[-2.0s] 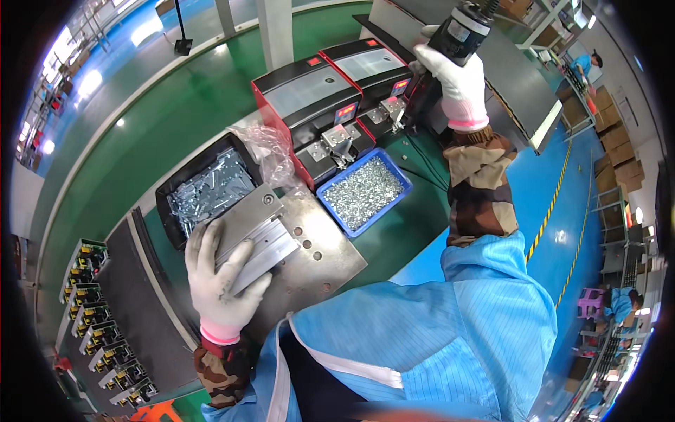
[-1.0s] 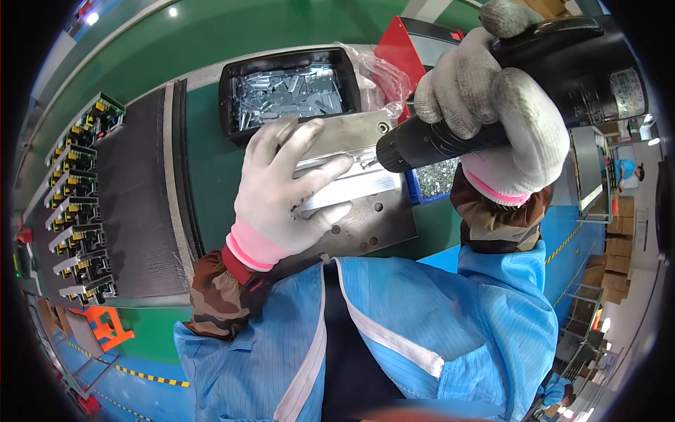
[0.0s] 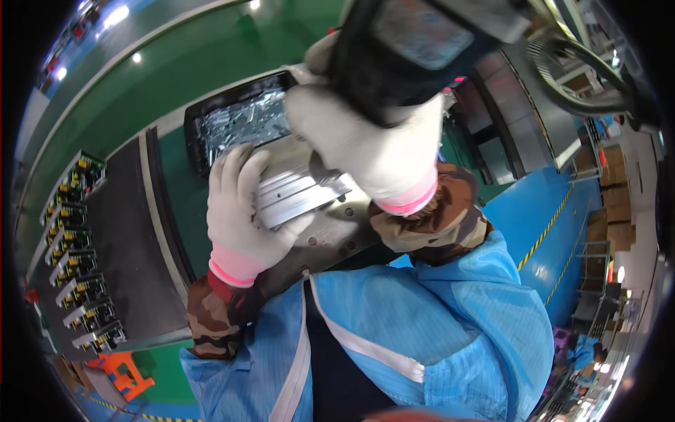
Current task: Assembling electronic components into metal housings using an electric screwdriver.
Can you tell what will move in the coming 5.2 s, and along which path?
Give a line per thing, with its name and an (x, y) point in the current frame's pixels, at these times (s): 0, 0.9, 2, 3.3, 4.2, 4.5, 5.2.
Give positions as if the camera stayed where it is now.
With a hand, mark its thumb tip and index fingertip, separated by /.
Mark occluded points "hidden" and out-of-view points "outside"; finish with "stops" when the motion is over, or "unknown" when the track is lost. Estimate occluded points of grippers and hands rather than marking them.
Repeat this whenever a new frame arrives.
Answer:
black electric screwdriver: (390, 69) (476, 96) (296, 66) (317, 94) (341, 30) stops
aluminium housing with circuit board: (298, 192) (300, 190) (307, 195) (308, 195) (311, 180) (324, 196) (122, 239)
left hand: (306, 211)/(267, 153) (298, 214)/(267, 147) (306, 218)/(270, 153) (317, 208)/(275, 143) (287, 233)/(260, 193) (299, 242)/(282, 221) (94, 248)/(106, 245)
right hand: (292, 105)/(316, 51) (501, 54)/(467, 17) (221, 163)/(180, 79) (260, 98)/(270, 90) (374, 171)/(366, 147) (350, 214)/(346, 184) (289, 273)/(266, 238)

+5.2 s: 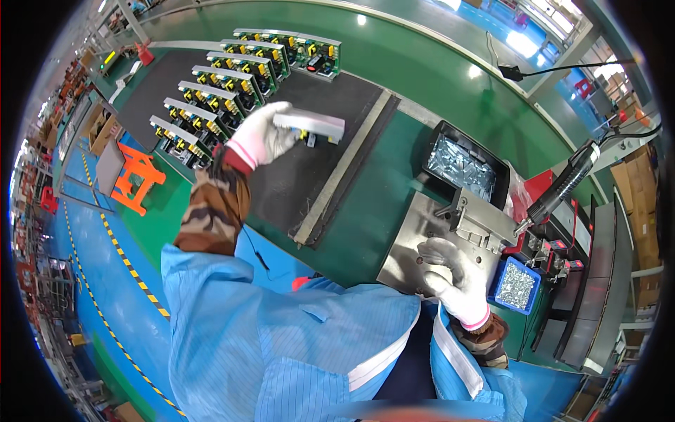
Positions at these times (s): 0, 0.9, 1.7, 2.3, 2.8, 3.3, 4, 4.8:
aluminium housing with circuit board: (310, 126) (310, 70) (303, 66) hidden hidden hidden hidden hidden
black foam sheet: (617, 285) (617, 285) (617, 285) (617, 285) (618, 305) (630, 341) (575, 383) hidden
left hand: (284, 101)/(292, 112) (313, 84)/(296, 80) (308, 78)/(290, 73) (291, 74)/(275, 76) (275, 79)/(264, 74) (341, 95)/(332, 85) (323, 109)/(313, 102) (311, 125)/(310, 115)
right hand: (426, 278)/(431, 245) (465, 278)/(468, 259) (458, 290)/(461, 271) (574, 370)/(568, 354) (593, 349)/(591, 345) (594, 401)/(596, 395) (554, 389)/(553, 387) (546, 404)/(546, 403)

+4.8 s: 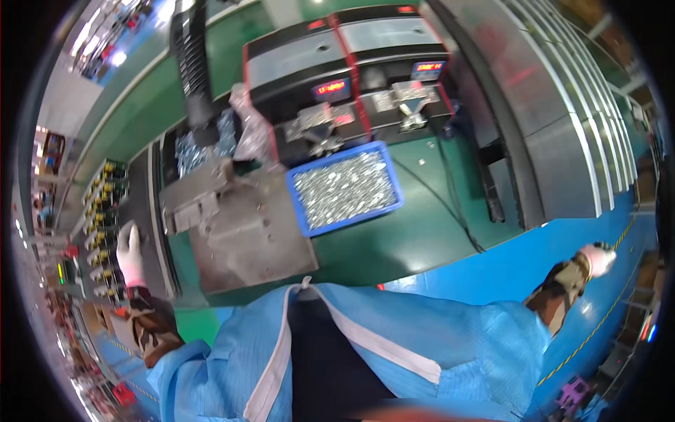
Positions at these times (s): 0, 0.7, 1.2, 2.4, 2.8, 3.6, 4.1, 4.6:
aluminium housing with circuit board: (564, 169) (564, 169) (564, 169) (564, 169) (564, 169) (576, 192) (230, 237) (248, 255)
left hand: (132, 230)/(132, 222) (159, 195)/(157, 185) (205, 156)/(207, 155) (204, 235)/(198, 218) (203, 234)/(201, 220) (181, 269)/(169, 249) (211, 277)/(200, 247) (227, 274)/(225, 257)
right hand: (602, 247)/(602, 245) (362, 198)/(364, 191) (348, 195)/(357, 181) (239, 206)/(248, 209) (257, 239)/(276, 253) (582, 216)/(607, 194) (237, 264)/(254, 208) (263, 274)/(262, 237)

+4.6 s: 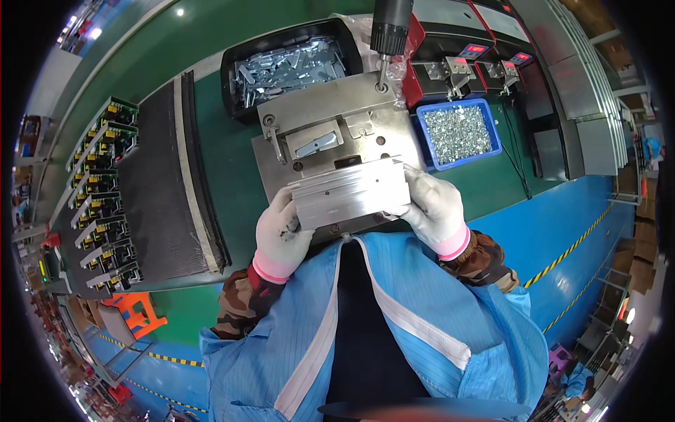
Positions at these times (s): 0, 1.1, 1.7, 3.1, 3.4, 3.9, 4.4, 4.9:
black electric screwdriver: (392, 19) (392, 19) (392, 19) (582, 65) (571, 64) (500, 30) (480, 19) (457, 9)
aluminium housing with circuit board: (350, 194) (345, 157) (342, 170) (347, 144) stops
left hand: (312, 222)/(316, 199) (323, 198)/(318, 180) (308, 202)/(305, 179) (337, 176)/(335, 122) (332, 174)/(332, 122) (339, 169)/(344, 123) stops
right hand: (387, 211)/(390, 168) (386, 181)/(387, 142) (390, 181)/(387, 140) (567, 40)/(570, 36) (565, 44)/(561, 33) outside outside/(433, 31) outside/(374, 13)

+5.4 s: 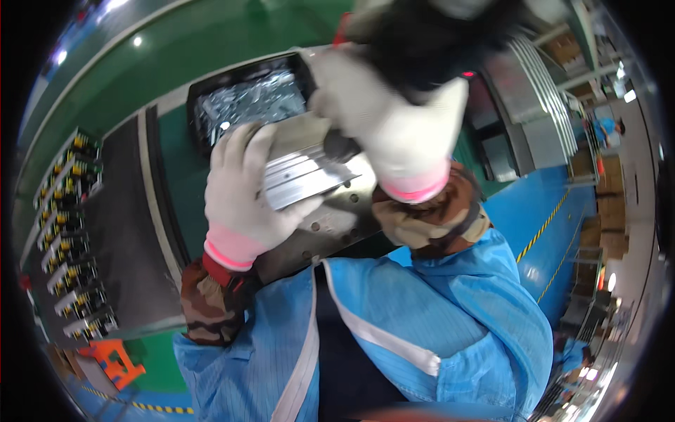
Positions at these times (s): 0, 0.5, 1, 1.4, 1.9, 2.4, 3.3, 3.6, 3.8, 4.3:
black electric screwdriver: (417, 58) (486, 66) (485, 88) (386, 46) (364, 40) (348, 48) (442, 46) (370, 19) stops
aluminium housing with circuit board: (304, 177) (303, 177) (306, 175) (313, 179) (312, 181) (315, 183) (306, 173) (310, 172) (324, 161) (200, 229)
left hand: (306, 199)/(274, 128) (303, 202)/(267, 133) (301, 199)/(272, 129) (310, 199)/(271, 127) (311, 202)/(277, 128) (314, 206)/(280, 138) (300, 198)/(275, 131) (292, 219)/(235, 169) (298, 206)/(276, 187) (197, 269)/(182, 244)
right hand: (319, 66)/(340, 33) (468, 47)/(469, 31) (505, 52)/(485, 86) (302, 48)/(293, 90) (270, 104)/(269, 54) (241, 98)/(235, 35) (438, 15)/(431, 10) (403, 108)/(391, 107) (348, 188)/(345, 152) (314, 252)/(301, 193)

